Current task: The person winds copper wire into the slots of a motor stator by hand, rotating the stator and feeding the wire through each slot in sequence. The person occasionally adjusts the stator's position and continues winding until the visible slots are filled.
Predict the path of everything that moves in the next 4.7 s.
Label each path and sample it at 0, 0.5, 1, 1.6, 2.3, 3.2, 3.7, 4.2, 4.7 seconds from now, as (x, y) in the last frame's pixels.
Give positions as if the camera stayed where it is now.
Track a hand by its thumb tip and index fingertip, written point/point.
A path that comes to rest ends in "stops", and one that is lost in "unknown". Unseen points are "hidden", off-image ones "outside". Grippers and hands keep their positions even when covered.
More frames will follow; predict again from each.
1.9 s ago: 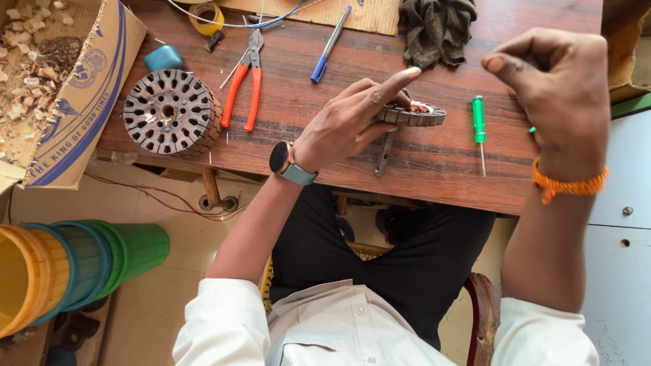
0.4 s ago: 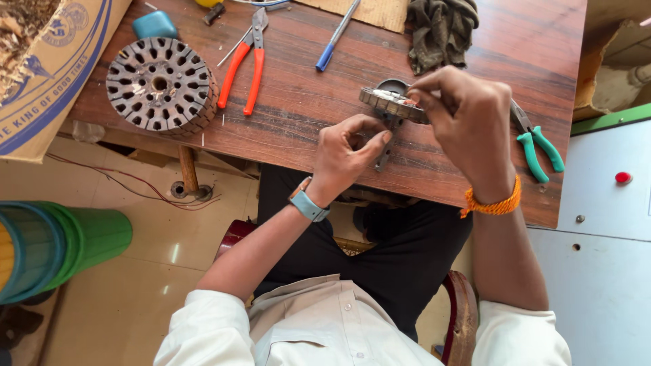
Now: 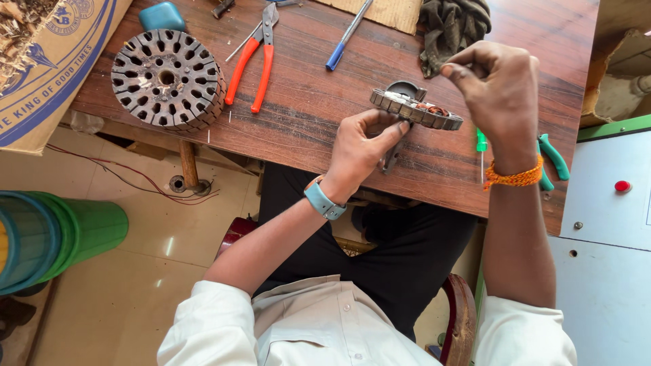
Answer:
thin copper wire strand: (432, 82) (460, 86) (446, 130) (434, 131) (408, 159) (422, 91) (442, 84) (465, 88) (445, 132)
left hand: (404, 126)/(403, 125) (419, 139)/(444, 110) (406, 127)/(450, 65) (406, 126)/(443, 94) (391, 156)/(409, 149) (399, 137)/(397, 135) (408, 128)/(411, 126) (414, 132)/(429, 109) (400, 118)/(450, 81)
right hand: (449, 65)/(450, 63) (480, 76)/(483, 73) (461, 139)/(460, 135) (439, 143)/(438, 138) (413, 172)/(412, 166) (434, 75)/(435, 74) (466, 70)/(467, 68) (492, 72)/(497, 75) (462, 141)/(463, 140)

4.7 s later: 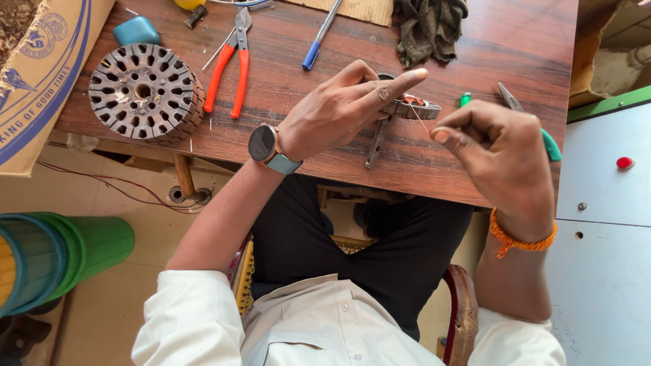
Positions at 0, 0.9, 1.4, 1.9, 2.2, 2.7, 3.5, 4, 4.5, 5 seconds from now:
thin copper wire strand: (421, 121) (399, 143) (396, 90) (420, 81) (433, 82) (434, 109) (421, 120) (396, 152) (396, 155) (400, 85)
left hand: (378, 111)/(417, 69) (380, 140)/(380, 130) (383, 124)/(382, 121) (388, 113)/(391, 114) (397, 127)/(399, 104) (393, 111)/(431, 98) (394, 121)/(416, 38) (385, 124)/(417, 105) (377, 145)/(397, 128) (380, 122)/(353, 97)
right hand: (439, 129)/(440, 128) (412, 145)/(416, 141) (405, 76)/(405, 74) (439, 65)/(439, 63) (459, 68)/(461, 66) (447, 102)/(448, 99) (428, 127)/(429, 124) (397, 159)/(399, 155) (407, 166)/(407, 154) (410, 72)/(412, 71)

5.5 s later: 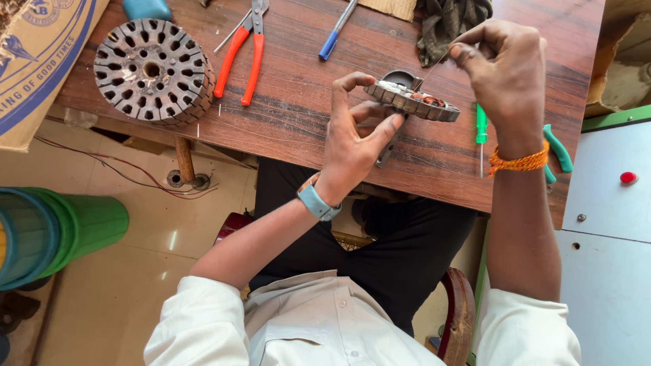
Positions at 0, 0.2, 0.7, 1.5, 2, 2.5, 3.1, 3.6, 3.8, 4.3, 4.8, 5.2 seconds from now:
thin copper wire strand: (433, 67) (437, 69) (450, 91) (407, 130) (394, 153) (412, 149) (411, 91) (437, 75) (442, 75) (467, 92) (423, 126) (402, 145)
left hand: (401, 119)/(377, 85) (406, 124)/(417, 97) (392, 116)/(434, 55) (389, 115)/(419, 89) (376, 145)/(398, 141) (386, 138)/(389, 120) (386, 129)/(361, 111) (397, 114)/(369, 80) (396, 117)/(370, 83) (407, 113)/(448, 79) (399, 112)/(459, 67) (397, 122)/(440, 115)
right hand: (458, 49)/(455, 44) (468, 53)/(463, 46) (481, 84)/(483, 79) (409, 145)/(408, 139) (399, 166)/(400, 160) (429, 156)/(433, 150) (423, 86)/(424, 81) (460, 59)/(461, 60) (473, 61)/(475, 62) (499, 81)/(502, 80) (426, 147)/(425, 141) (405, 159)/(402, 152)

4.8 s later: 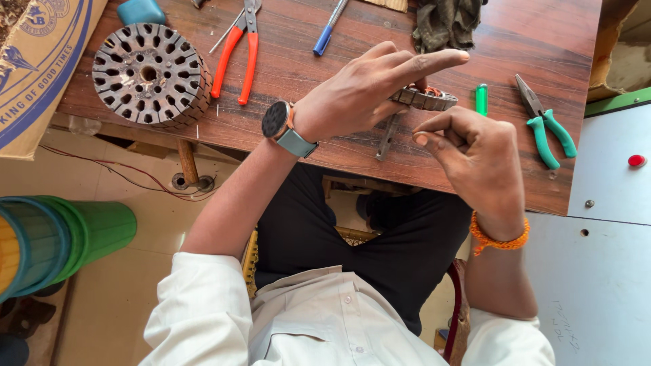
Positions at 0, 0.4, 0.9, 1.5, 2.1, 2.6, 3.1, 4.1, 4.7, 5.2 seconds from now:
thin copper wire strand: (420, 118) (401, 138) (413, 134) (412, 79) (436, 61) (462, 88) (429, 117) (410, 131) (415, 147) (411, 78)
left hand: (397, 105)/(452, 56) (394, 114)/(436, 106) (387, 129)/(391, 121) (387, 114)/(393, 111) (387, 106)/(389, 99) (404, 109)/(438, 51) (400, 102)/(444, 42) (399, 97)/(447, 53) (386, 130)/(401, 117) (394, 115)/(390, 111)
right hand: (424, 138)/(423, 132) (405, 152)/(401, 145) (428, 138)/(434, 135) (423, 67)/(425, 66) (469, 44)/(465, 43) (492, 83)/(496, 84) (440, 136)/(441, 132) (407, 152)/(409, 148) (430, 149)/(435, 146) (416, 63)/(426, 71)

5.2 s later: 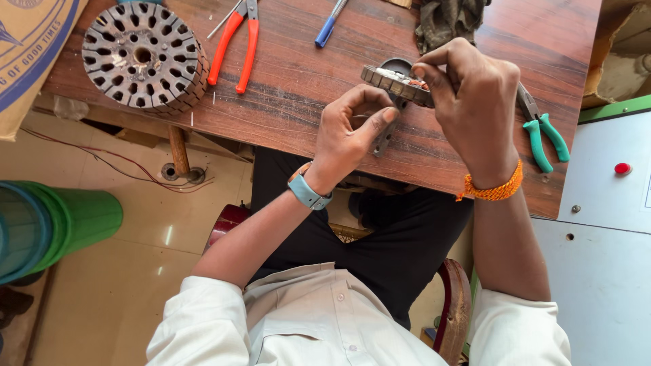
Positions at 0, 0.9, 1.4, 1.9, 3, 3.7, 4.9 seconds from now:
partly wound motor stator on shaft: (405, 86) (410, 89) (417, 94) (414, 94) (409, 87) (413, 88) (416, 95)
thin copper wire strand: (412, 75) (441, 54) (464, 74) (421, 122) (418, 70) (435, 61) (407, 127)
left hand: (394, 112)/(389, 108) (391, 103)/(394, 101) (400, 102)/(441, 53) (398, 103)/(437, 61) (393, 120)/(393, 110) (395, 104)/(400, 102) (397, 104)/(432, 79)
right hand: (418, 61)/(428, 68) (462, 29)/(470, 33) (491, 52)/(503, 62) (418, 143)/(424, 141) (429, 50)/(438, 59) (459, 36)/(462, 37) (394, 149)/(404, 147)

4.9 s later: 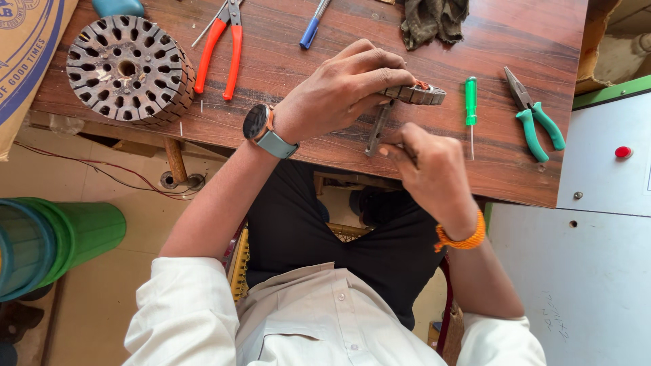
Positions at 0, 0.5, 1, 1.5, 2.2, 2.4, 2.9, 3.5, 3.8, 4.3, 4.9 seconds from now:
partly wound motor stator on shaft: (402, 91) (396, 84) (396, 84) (398, 83) (403, 88) (404, 91) (401, 91) (401, 90) (396, 90) (385, 91) (386, 88)
thin copper wire strand: (396, 124) (401, 137) (408, 64) (416, 51) (446, 61) (470, 61) (426, 127) (408, 111) hidden hidden hidden
left hand: (384, 101)/(416, 75) (368, 127)/(373, 119) (382, 121)/(381, 115) (384, 105)/(389, 103) (390, 114)/(398, 81) (387, 94)/(424, 58) (383, 94)/(429, 61) (387, 104)/(415, 78) (377, 100)/(411, 77) (354, 103)/(395, 78) (351, 110)/(391, 81)
right hand: (384, 146)/(394, 144) (422, 144)/(424, 141) (415, 48)/(423, 54) (430, 31)/(434, 33) (481, 37)/(484, 44) (518, 32)/(519, 40) (438, 157)/(445, 152) (457, 139)/(417, 135) (469, 158)/(426, 144) (387, 141)/(375, 118) (384, 133)/(389, 124)

